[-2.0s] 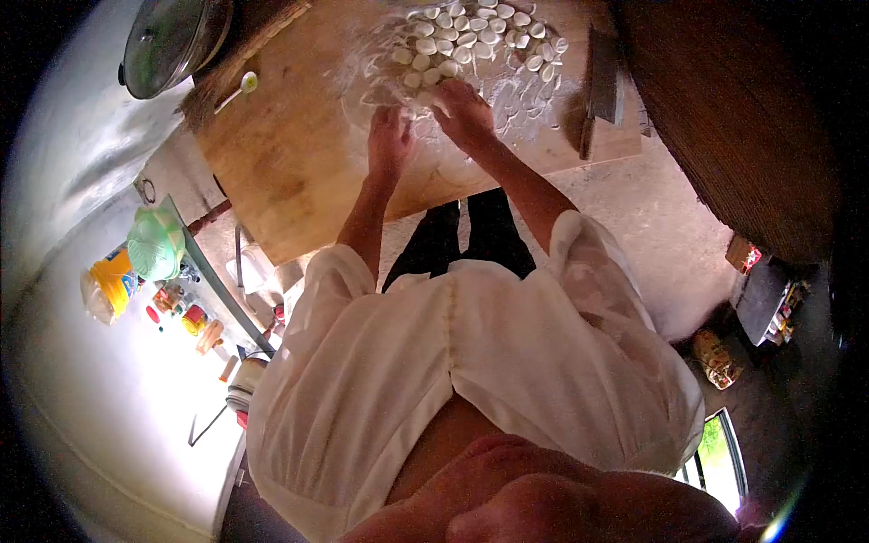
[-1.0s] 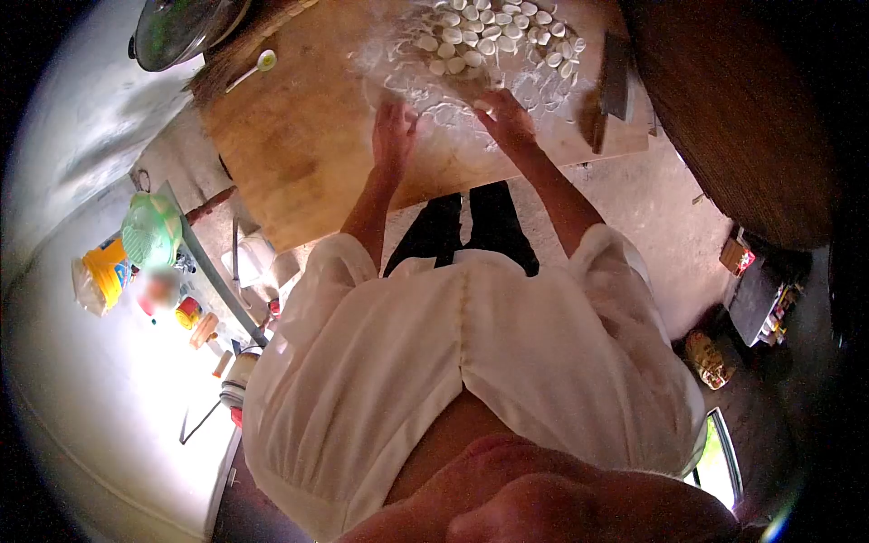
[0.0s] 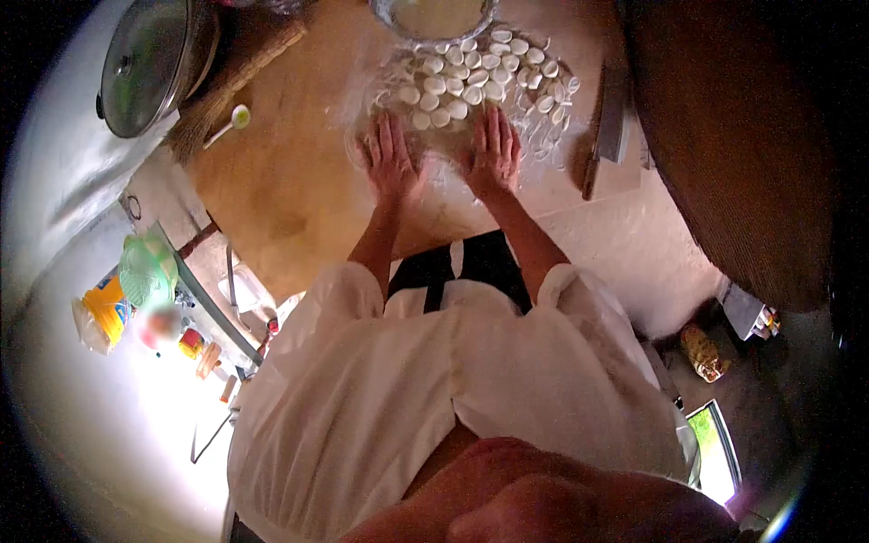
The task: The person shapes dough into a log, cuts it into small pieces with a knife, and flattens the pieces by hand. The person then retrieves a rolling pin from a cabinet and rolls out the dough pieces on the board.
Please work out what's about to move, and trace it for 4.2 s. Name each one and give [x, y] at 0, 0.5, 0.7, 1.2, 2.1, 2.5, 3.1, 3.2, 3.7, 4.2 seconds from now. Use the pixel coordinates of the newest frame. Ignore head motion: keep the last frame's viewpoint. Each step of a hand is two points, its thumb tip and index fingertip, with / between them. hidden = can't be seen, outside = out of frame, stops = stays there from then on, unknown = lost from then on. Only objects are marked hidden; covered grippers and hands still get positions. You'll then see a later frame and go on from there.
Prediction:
small white dough piece: [393, 147] [356, 143] stops
small white dough piece: hidden hidden hidden hidden [417, 163] [398, 169] [367, 178] stops
small white dough piece: hidden hidden hidden hidden [498, 159] [501, 162] [505, 167] [506, 168] [442, 181] [442, 181]
left hand: [429, 149]/[396, 117] [372, 146]/[366, 127] [370, 172]/[363, 163] [434, 177]/[436, 159] [423, 176]/[414, 159] [448, 150]/[408, 117] [425, 143]/[400, 118] [401, 146]/[391, 125] [387, 141]/[381, 124] [431, 157]/[418, 140]
right hand: [463, 146]/[482, 112] [554, 131]/[532, 121] [518, 149]/[513, 146] [509, 145]/[508, 139] [486, 156]/[493, 141] [482, 140]/[493, 110] [486, 134]/[502, 104] [518, 127]/[525, 113] [447, 142]/[454, 130] [498, 157]/[507, 139]

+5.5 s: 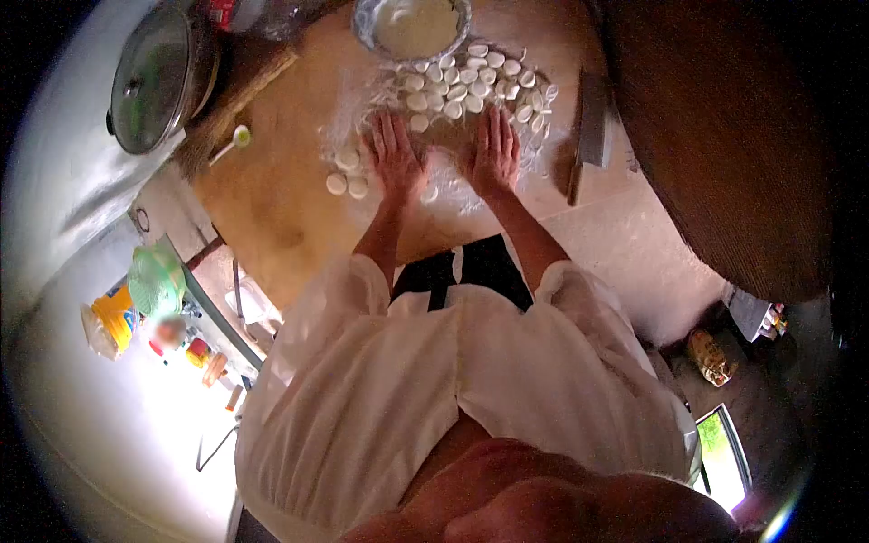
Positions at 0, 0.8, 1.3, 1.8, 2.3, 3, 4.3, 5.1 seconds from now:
small white dough piece: hidden [436, 179] [418, 183] [418, 183] [418, 183] [418, 183] hidden hidden
small white dough piece: hidden hidden [481, 114] [492, 155] hidden hidden hidden hidden
left hand: [429, 144]/[397, 114] [420, 201]/[421, 181] [436, 138]/[420, 123] [407, 155]/[398, 142] [424, 132]/[385, 104] [377, 124]/[368, 105] [401, 179]/[404, 155] [435, 166]/[427, 146]
right hand: [466, 144]/[485, 111] [451, 172]/[449, 166] [475, 122]/[488, 105] [484, 156]/[494, 147] [472, 144]/[490, 115] [491, 134]/[502, 113] [478, 114]/[485, 98] [496, 161]/[503, 145]

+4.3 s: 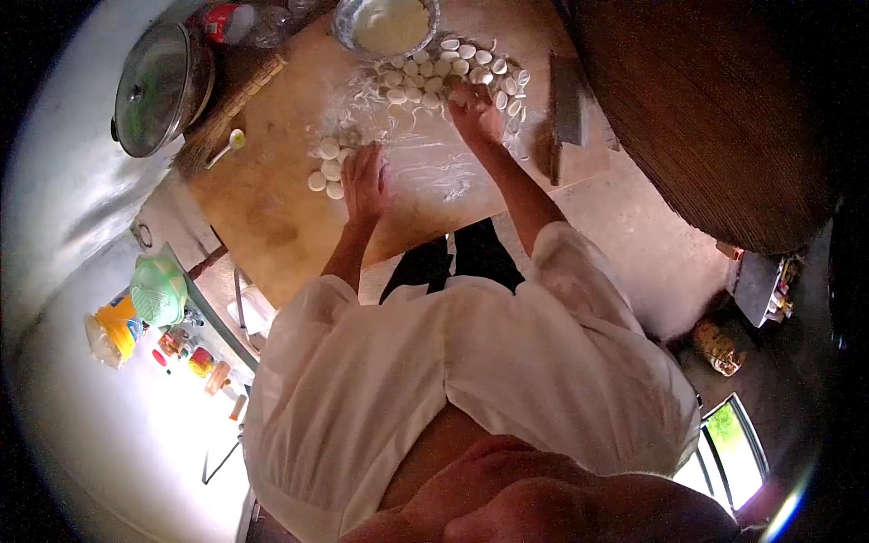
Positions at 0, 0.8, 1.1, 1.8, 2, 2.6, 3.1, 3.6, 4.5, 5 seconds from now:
small white dough piece: hidden [483, 140] [475, 153] [444, 146] [435, 144] [407, 139] stops
left hand: [386, 169]/[386, 145] [417, 155]/[409, 137] [422, 159]/[412, 148] [439, 130]/[403, 107] [438, 128]/[403, 103] [428, 174]/[431, 152] [400, 100]/[384, 84] [393, 145]/[384, 135] [411, 189]/[402, 173] [399, 194]/[390, 172]
right hand: [454, 103]/[459, 87] [475, 146]/[481, 130] [467, 159]/[472, 144] [451, 136]/[459, 108] [449, 136]/[456, 104] [493, 157]/[496, 150] [429, 108]/[439, 92] [477, 146]/[481, 127] [474, 158]/[477, 140] [481, 147]/[481, 130]

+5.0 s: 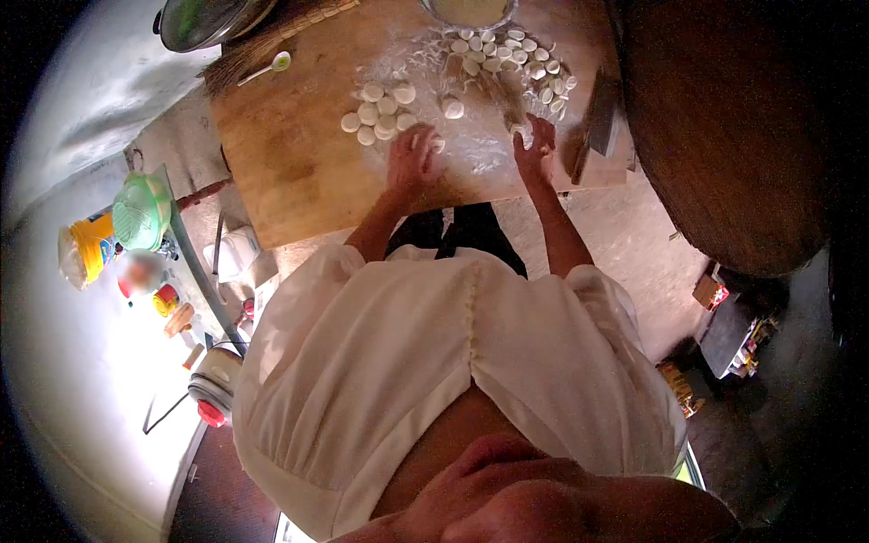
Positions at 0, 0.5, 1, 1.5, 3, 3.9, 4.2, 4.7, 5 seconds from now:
small white dough piece: [520, 130] [516, 131] [494, 122] [530, 121] hidden hidden hidden hidden hidden
left hand: [434, 153]/[433, 129] [402, 102]/[383, 82] [429, 147]/[423, 132] [468, 141]/[473, 124] [514, 138]/[504, 95] [386, 86]/[372, 68] [455, 109]/[453, 83] [476, 149]/[487, 128] [498, 154]/[507, 131]
right hand: [521, 130]/[527, 114] [450, 137]/[453, 129] [483, 120]/[486, 105] [526, 124]/[533, 115] [533, 120]/[526, 131] [480, 122]/[477, 119] [489, 117]/[492, 106] [541, 115]/[534, 108] [543, 93]/[540, 88]

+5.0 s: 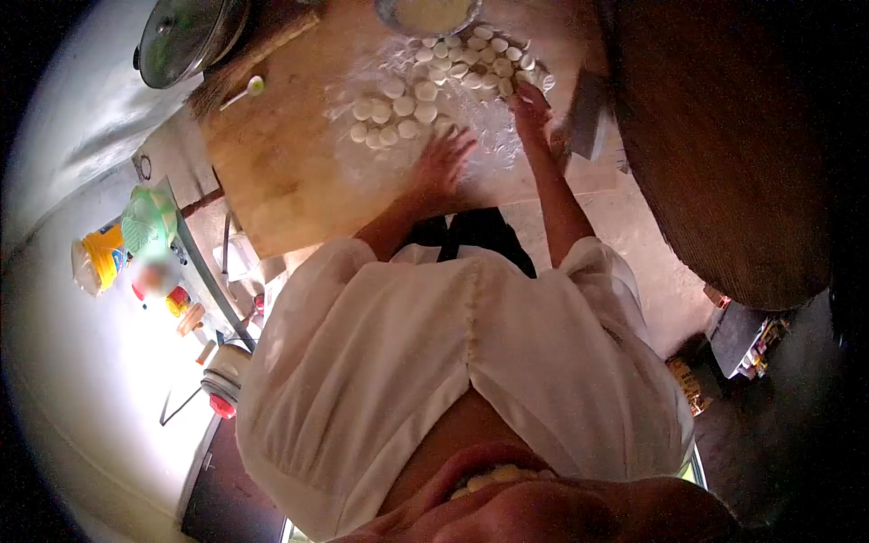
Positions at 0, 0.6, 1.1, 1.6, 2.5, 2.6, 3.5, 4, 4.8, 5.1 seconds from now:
cleaver with wooden handle: [584, 122] [584, 122] [583, 126] [579, 98] [585, 102] [585, 102] [585, 102] hidden hidden hidden
red cabinet door with glass pane: hidden hidden hidden hidden hidden hidden [825, 243] [831, 237] [824, 318] [816, 325]
left hand: [466, 168]/[473, 144] [432, 109]/[424, 86] [351, 118]/[334, 105] [384, 118]/[373, 98] [494, 150]/[509, 154] [538, 175]/[547, 177] [683, 243]/[683, 240] [681, 220]/[680, 217] [764, 248]/[763, 242] [806, 258]/[812, 253]
right hand: [518, 96]/[516, 90] [481, 99]/[458, 81] [559, 156]/[582, 159] [563, 124]/[581, 121] [552, 318]/[547, 315] [539, 328]/[534, 324] [697, 310]/[696, 299] [766, 192]/[763, 185] [780, 279]/[780, 262] [766, 268]/[765, 258]

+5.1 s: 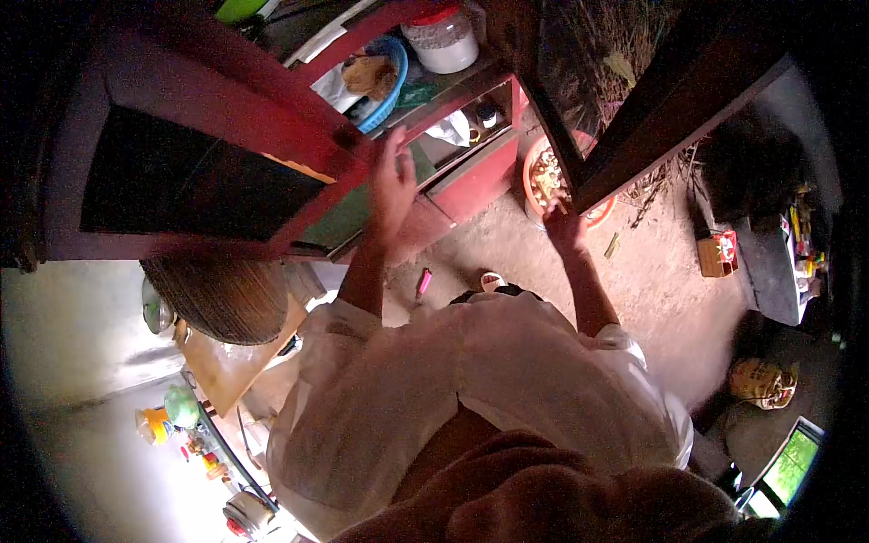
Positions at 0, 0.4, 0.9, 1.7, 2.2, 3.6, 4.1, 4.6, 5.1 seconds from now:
white rolling pin: hidden hidden [328, 115] [300, 130] [398, 157] [446, 185] [476, 186] [360, 334] [295, 433]
red cabinet door with glass pane: [665, 115] [668, 94] [668, 94] [668, 94] [668, 94] [434, 32] [425, 29] stops
red cabinet door with dark pane and chipped trim: [197, 176] [190, 169] [212, 216] [187, 312] [191, 201] [203, 193] stops
left hand: [406, 152]/[403, 133] [362, 193]/[358, 183] [342, 299]/[354, 286] [369, 299]/[365, 287] [349, 240]/[370, 230] [395, 180]/[398, 175] [409, 170]/[404, 165] [375, 337]/[363, 330] [307, 434]/[301, 426]
right hand: [561, 201]/[548, 194] [416, 138]/[401, 131] [374, 146]/[370, 156] [311, 137]/[302, 125] [426, 210]/[427, 178] [415, 145]/[415, 140] [435, 148]/[439, 143] [348, 304]/[347, 301] [314, 429]/[307, 415]

